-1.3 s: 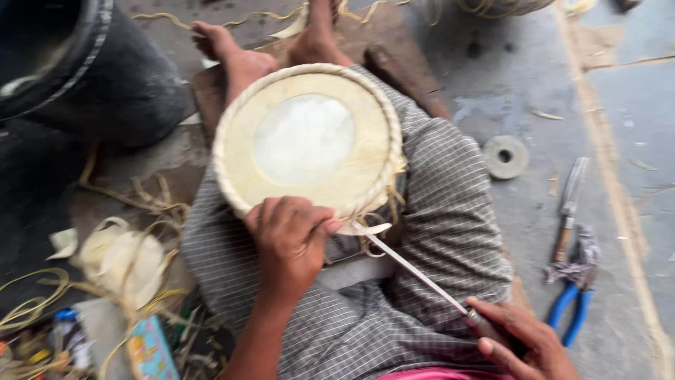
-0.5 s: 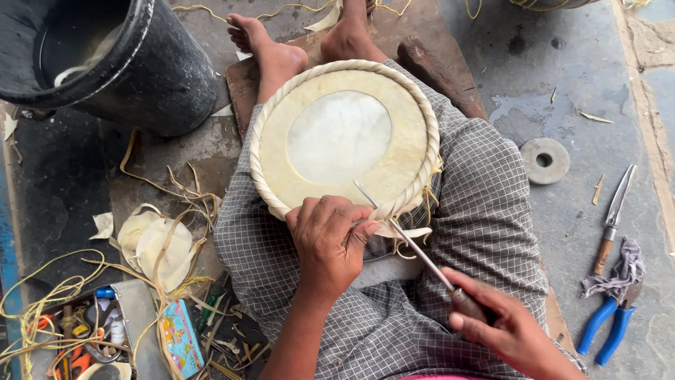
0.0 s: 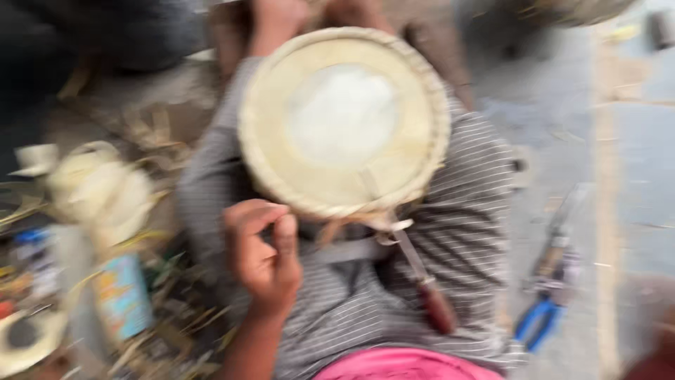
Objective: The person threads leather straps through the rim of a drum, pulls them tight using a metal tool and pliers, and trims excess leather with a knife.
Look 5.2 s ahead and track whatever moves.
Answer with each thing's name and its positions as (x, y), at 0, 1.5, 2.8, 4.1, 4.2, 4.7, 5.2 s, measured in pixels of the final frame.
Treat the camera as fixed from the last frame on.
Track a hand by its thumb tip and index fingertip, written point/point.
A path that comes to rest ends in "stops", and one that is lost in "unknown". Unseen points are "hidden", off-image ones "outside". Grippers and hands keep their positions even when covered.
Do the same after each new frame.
small purple-grey rag: (559, 274) (559, 274) (381, 268) (542, 224) (571, 202) (592, 196) (592, 196)
pale leather strap: (388, 225) (388, 240) (349, 288) (363, 220) (380, 210) (408, 204) (407, 189)
left hand: (287, 217)/(281, 215) (377, 230)/(372, 235) (326, 262)/(330, 272) (373, 221)/(359, 221) (387, 213)/(375, 218) (408, 218)/(387, 215) (417, 208)/(413, 175)
right hand: (457, 308)/(461, 266) (362, 270)/(362, 281) (365, 275)/(357, 271) (524, 175)/(520, 180) (535, 212)/(556, 179) (438, 206)/(435, 187) (419, 195)/(424, 183)

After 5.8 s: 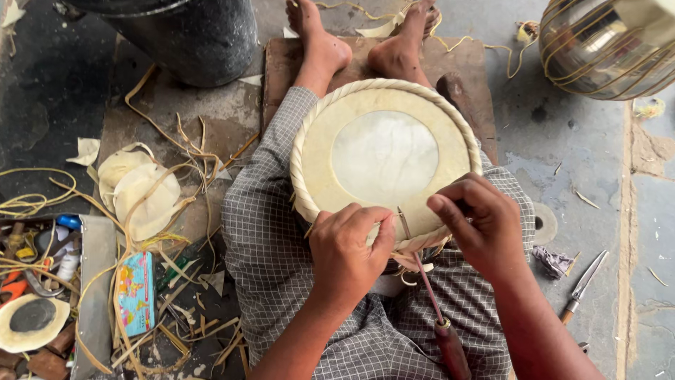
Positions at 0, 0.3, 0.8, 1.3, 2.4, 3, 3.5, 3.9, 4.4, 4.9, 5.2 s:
drum with cream skin and braided rim: (386, 165) (386, 165) (386, 165) (386, 165) (396, 164) (419, 165) (428, 188) (410, 182) (410, 182) (403, 180) (400, 186)
long awl with wooden handle: (433, 301) (433, 301) (433, 301) (433, 301) (427, 297) (501, 349) (570, 322) stops
small purple-grey rag: (553, 262) (553, 262) (553, 262) (553, 262) (553, 262) (553, 262) (557, 280) (568, 275) (441, 307) (449, 299) (443, 303)
pale leather strap: (388, 217) (387, 218) (393, 217) (395, 216) (423, 234) (525, 264) (525, 264) (406, 282) (418, 277) (415, 277) (413, 281)
left hand: (394, 219)/(386, 216) (392, 217)/(385, 221) (393, 217)/(384, 221) (391, 215)/(384, 221) (420, 238)/(379, 235) (407, 268)/(386, 240) (386, 286)/(383, 259) (396, 297)/(387, 296) (417, 305)/(402, 303) (409, 229)/(375, 218) (390, 211)/(374, 218)
right hand: (431, 201)/(439, 202) (429, 203)/(437, 204) (416, 212)/(410, 197) (416, 210)/(412, 196) (423, 316)/(417, 316) (493, 360)/(497, 354) (544, 297)/(568, 284) (573, 276)/(577, 258) (406, 306)/(402, 282) (426, 313)/(420, 319) (421, 310)/(418, 317)

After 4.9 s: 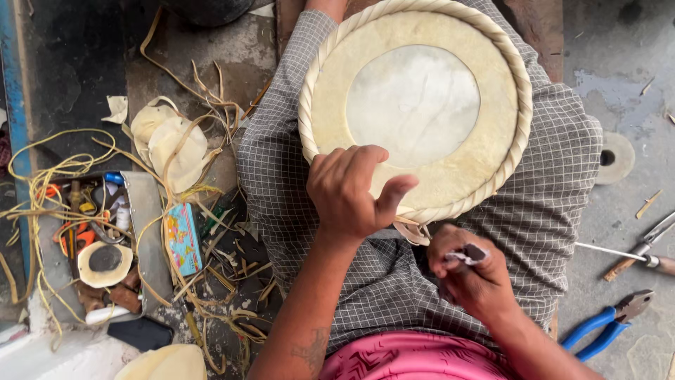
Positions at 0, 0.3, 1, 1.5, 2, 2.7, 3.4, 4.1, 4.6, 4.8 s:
drum with cream skin and braided rim: (415, 112) (413, 119) (410, 107) (417, 113) (406, 122) (385, 139) (425, 110) (387, 88) (410, 84) (398, 94)
long awl with wooden handle: (638, 258) (638, 258) (638, 258) (638, 258) (638, 258) (638, 258) (638, 258) (638, 258) (656, 269) (599, 291)
small purple-grey rag: (464, 256) (460, 259) (418, 278) (437, 251) (536, 342) (343, 283) (357, 299) outside (639, 285) (639, 285)
pale leather strap: (422, 232) (422, 234) (393, 239) (415, 239) (403, 249) (370, 291) (368, 284) (539, 133) stops
left hand: (420, 175)/(384, 159) (399, 152)/(382, 160) (414, 257)/(413, 266) (415, 165)/(390, 160) (359, 236)/(349, 228) (322, 251)/(311, 223) (413, 181)/(401, 178) (390, 208)/(374, 194) (405, 163)/(388, 143) (395, 155)/(378, 135)
right hand: (444, 262)/(438, 268) (441, 258)/(437, 265) (423, 249)/(409, 227) (437, 241)/(436, 256) (509, 288)/(488, 283) (367, 271)/(369, 259) (378, 266)/(372, 254) (673, 189)/(658, 192) (637, 298)/(648, 299) (591, 318)/(598, 283)

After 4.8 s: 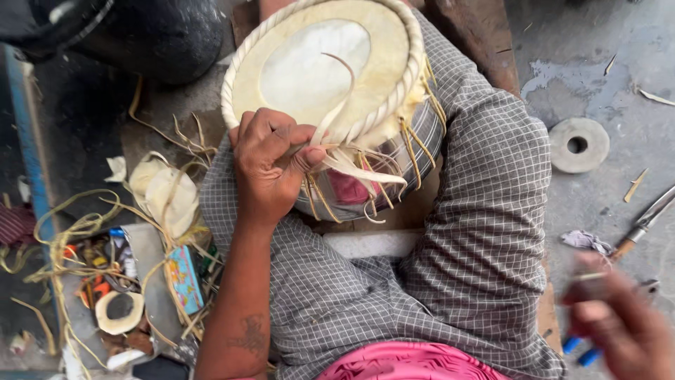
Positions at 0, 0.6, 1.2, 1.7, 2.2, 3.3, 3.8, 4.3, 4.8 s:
drum with cream skin and braided rim: (335, 103) (350, 97) (345, 98) (351, 105) (325, 106) (325, 106) (325, 106) (317, 109) (312, 121)
long awl with wooden handle: (591, 277) (477, 241) (437, 216) (420, 241) (420, 241) (420, 241) (420, 241) (420, 241) (588, 287)
pale leather strap: (332, 114) (332, 114) (332, 114) (335, 183) (320, 205) (334, 167) (352, 167) (362, 160) (367, 222)
left hand: (327, 155)/(312, 140) (348, 154)/(333, 138) (350, 171)/(338, 158) (359, 206)/(350, 194) (382, 207)/(371, 173) (334, 158)/(325, 169) (345, 168)/(329, 168) (344, 169)/(330, 173) (312, 181)/(313, 181)
right hand: (584, 305)/(589, 268) (496, 291)/(503, 249) (463, 271)/(465, 225) (389, 175)/(368, 152) (390, 195)/(382, 171) (382, 116)/(387, 107) (360, 152)/(360, 141) (385, 191)/(406, 180) (581, 322)/(588, 313)

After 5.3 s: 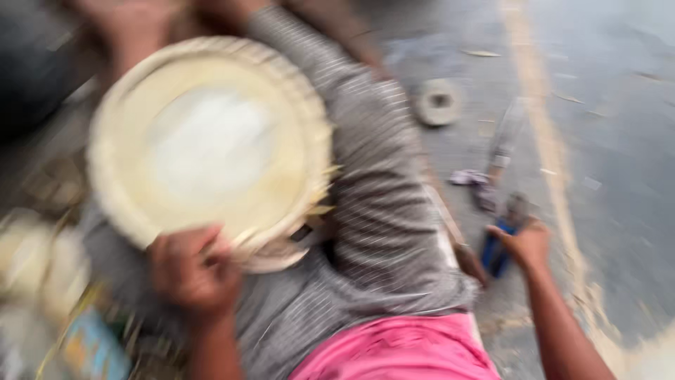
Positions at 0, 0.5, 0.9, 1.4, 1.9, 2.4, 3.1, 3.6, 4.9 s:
drum with cream skin and braided rim: (211, 151) (183, 164) (183, 164) (183, 164) (183, 164) (195, 173) (195, 164) (178, 138) (185, 149)
long awl with wooden handle: (456, 237) (456, 237) hidden hidden hidden hidden hidden (449, 265) (364, 261)
blue-handled pliers: (502, 237) (454, 253) (206, 338) (157, 340) outside outside (475, 232) (485, 231) (485, 231)
pale leather strap: (274, 256) (252, 262) (243, 265) (229, 270) (251, 270) (273, 269) (258, 257) (244, 247) (244, 247)
left hand: (225, 238)/(211, 236) (272, 263)/(262, 277) (272, 276)/(261, 284) (275, 275)/(266, 278) (200, 293)/(201, 282) (181, 239)/(193, 229) (286, 267)/(247, 241) (244, 209)/(217, 203) (233, 212)/(215, 189)
right hand: (488, 228)/(523, 226) (521, 226)/(518, 203) (350, 300)/(329, 268) (330, 296)/(312, 251) (322, 310)/(300, 258) (361, 329)/(355, 308) (468, 239)/(472, 220) (450, 273)/(457, 254) (404, 303)/(386, 259)

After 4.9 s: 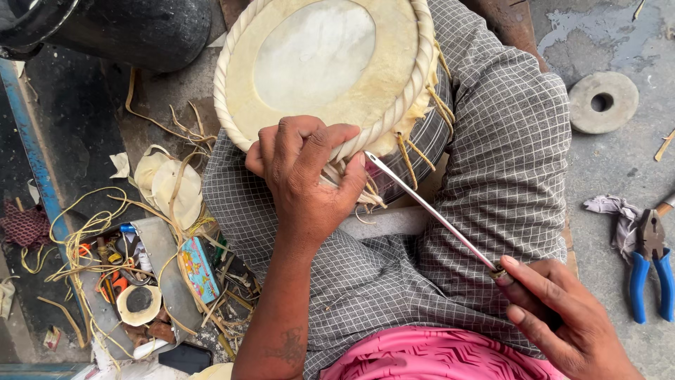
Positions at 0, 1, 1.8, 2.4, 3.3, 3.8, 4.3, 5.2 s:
drum with cream skin and braided rim: (332, 84) (338, 88) (340, 105) (332, 85) (332, 85) (332, 85) (332, 85) (319, 85)
long awl with wooden handle: (475, 251) (444, 239) (438, 228) (430, 208) (430, 208) (430, 208) (430, 208) (425, 201)
pale leather strap: (367, 195) (367, 195) (367, 195) (371, 252) (330, 205) (294, 167) (298, 163) (278, 164)
left hand: (363, 162)/(356, 134) (360, 156)/(361, 121) (346, 215)/(341, 182) (352, 226)/(353, 214) (327, 192)/(314, 177) (314, 146)/(301, 154) (316, 144)/(303, 152) (308, 156)/(298, 144)
right hand: (509, 311)/(503, 258) (462, 293)/(468, 247) (461, 264)/(456, 225) (422, 287)/(410, 267) (371, 185)/(381, 175) (357, 130)/(374, 119) (342, 140)/(335, 121) (416, 229)/(421, 227)

